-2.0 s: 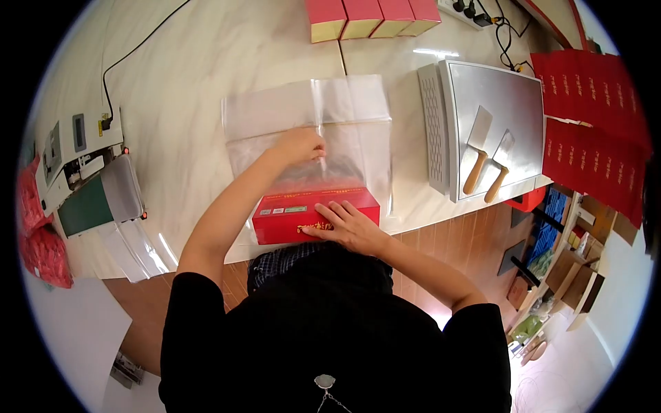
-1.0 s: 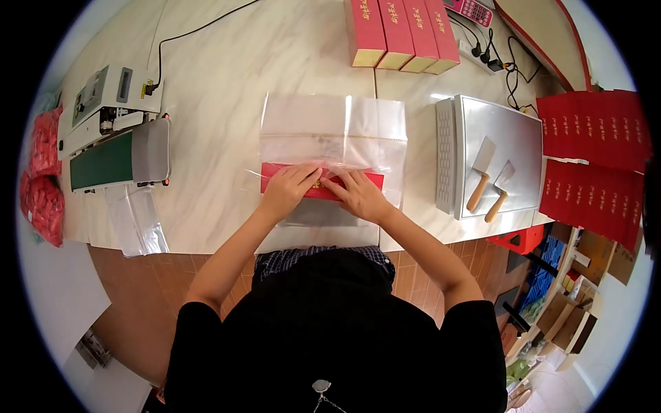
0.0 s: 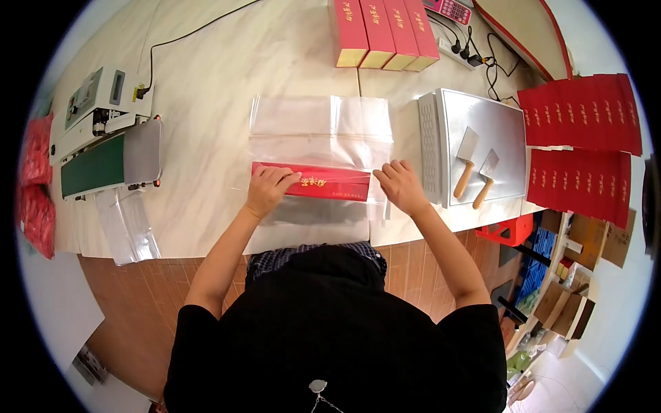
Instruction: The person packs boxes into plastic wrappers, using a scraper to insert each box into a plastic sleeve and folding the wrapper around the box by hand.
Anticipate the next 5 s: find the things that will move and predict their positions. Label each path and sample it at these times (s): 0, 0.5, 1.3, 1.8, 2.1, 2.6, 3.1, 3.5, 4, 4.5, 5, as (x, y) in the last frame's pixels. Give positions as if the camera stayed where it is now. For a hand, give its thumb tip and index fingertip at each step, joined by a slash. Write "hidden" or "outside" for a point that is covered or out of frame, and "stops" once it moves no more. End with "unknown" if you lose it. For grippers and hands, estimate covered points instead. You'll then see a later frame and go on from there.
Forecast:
left hand: (290, 183)/(298, 175) (290, 184)/(298, 175) (214, 162)/(214, 160) (289, 199)/(294, 177) (288, 203)/(292, 176) (286, 203)/(286, 188) (288, 202)/(285, 193) (289, 198)/(282, 191) (284, 193)/(278, 188) (253, 195)/(249, 189) (259, 192)/(254, 185)
right hand: (382, 183)/(381, 176) (327, 200)/(316, 167) (328, 192)/(309, 170) (326, 199)/(315, 175) (374, 188)/(400, 172) (382, 205)/(387, 198) (352, 203)/(355, 195) (356, 200)/(358, 195) (315, 190)/(317, 184) stops

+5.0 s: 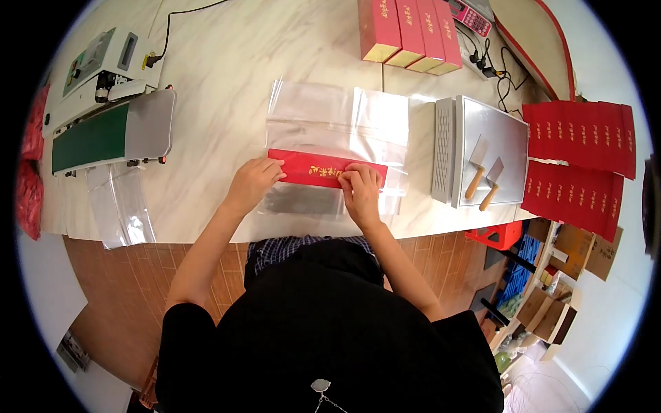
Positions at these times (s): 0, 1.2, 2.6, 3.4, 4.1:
left hand: (283, 177)/(278, 169) (281, 170)/(276, 168) (281, 166)/(274, 165) stops
right hand: (341, 180)/(345, 176) (370, 175)/(376, 170) (372, 172)/(378, 170) (372, 173)/(378, 171) (327, 182)/(322, 164)

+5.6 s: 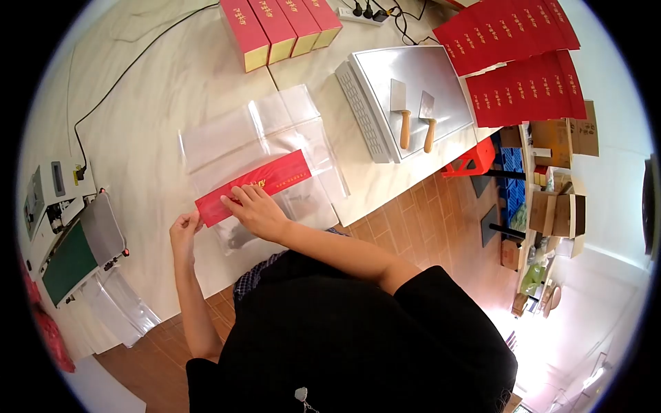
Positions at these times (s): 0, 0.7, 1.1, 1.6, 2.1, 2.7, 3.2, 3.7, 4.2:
left hand: (194, 211)/(198, 214) (156, 222)/(160, 218) (222, 206)/(215, 189) (225, 204)/(216, 190) (225, 205)/(216, 191) (225, 205)/(215, 190) (224, 206)/(213, 192) (221, 216)/(209, 208) (222, 218)/(216, 212)
right hand: (239, 214)/(226, 197) (238, 213)/(221, 198) (240, 208)/(223, 195) (309, 153)/(312, 152) (305, 154)/(307, 159) (306, 153)/(307, 159) (313, 142)/(325, 141) (275, 183)/(271, 169) (288, 184)/(287, 179)

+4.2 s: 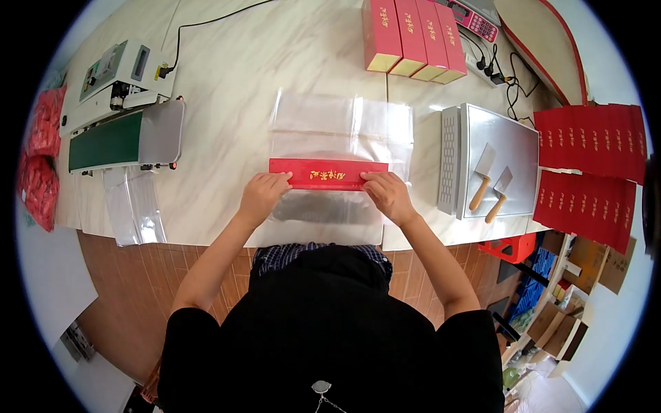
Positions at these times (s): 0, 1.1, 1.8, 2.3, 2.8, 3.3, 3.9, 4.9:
narrow metal scraper with wooden handle: (482, 176) (482, 176) (482, 176) (482, 176) (482, 176) (482, 176) (482, 176) (335, 190)
left hand: (289, 187)/(287, 179) (285, 174)/(278, 172) (284, 171)/(277, 171) (285, 169)/(278, 170) (283, 166)/(276, 168) (276, 161)/(271, 152) (292, 164)/(287, 155) (291, 165)/(285, 156)
right hand: (364, 190)/(367, 185) (367, 179)/(373, 177) (372, 168)/(378, 163) (372, 166)/(376, 162) (373, 161)/(373, 153) (309, 180)/(297, 162) (444, 156)/(449, 148) (353, 194)/(350, 184)

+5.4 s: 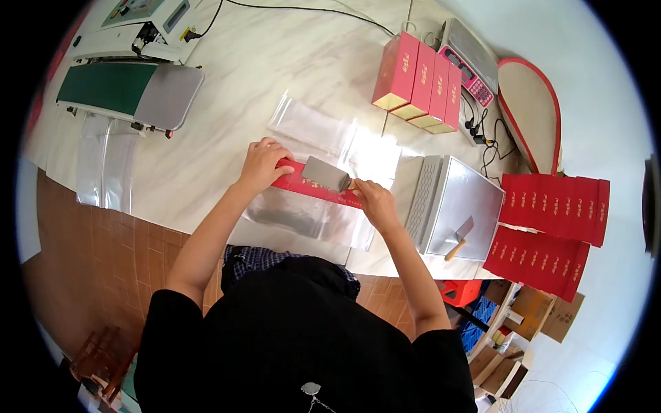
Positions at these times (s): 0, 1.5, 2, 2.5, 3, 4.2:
narrow metal scraper with wooden handle: (343, 183) (360, 217) (380, 220) (294, 193) (301, 173) (282, 186)
left hand: (290, 171)/(289, 160) (291, 170)/(289, 158) (278, 166)/(272, 153) (256, 162)/(257, 165) (258, 157)/(257, 164) (252, 153)/(256, 163)
right hand: (354, 193)/(355, 185) (353, 228)/(360, 235) (377, 233)/(378, 233) (308, 200)/(312, 197) (313, 181)/(318, 178) (276, 198)/(286, 203)

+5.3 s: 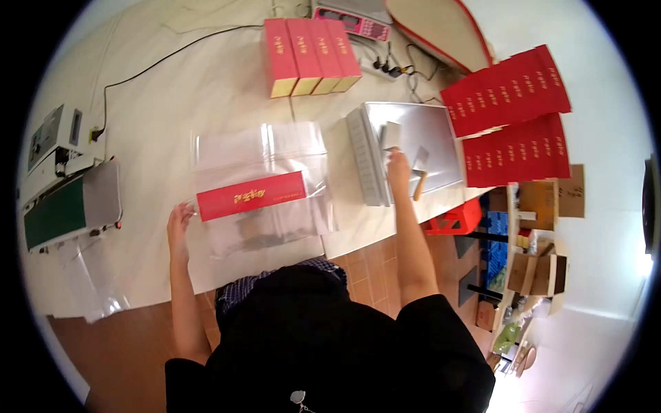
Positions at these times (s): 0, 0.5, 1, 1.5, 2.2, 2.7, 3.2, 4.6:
red box with gold lettering: (251, 196) (251, 196) (251, 196) (253, 196) (244, 209) (277, 204) (270, 204) (251, 204)
clear plastic wrapper: (257, 197) (254, 199) (254, 198) (257, 197) (248, 212) (275, 206) (269, 207) (251, 206)
wide metal scraper with wooden handle: (420, 171) (420, 171) (420, 171) (420, 171) (420, 171) (422, 170) (389, 164) (302, 218)
left hand: (172, 209)/(184, 203) (192, 202)/(193, 203) (153, 229)/(159, 228) (171, 229)/(186, 225) (189, 217)/(200, 186) (290, 207)/(276, 207) (282, 209)/(276, 212) (257, 232)/(259, 222)
right hand: (391, 150)/(390, 155) (345, 165)/(348, 161) (334, 166)/(337, 166) (239, 213)/(231, 184) (281, 222)/(289, 184) (421, 179)/(430, 183) (400, 179)/(401, 176) (320, 228)/(328, 220)

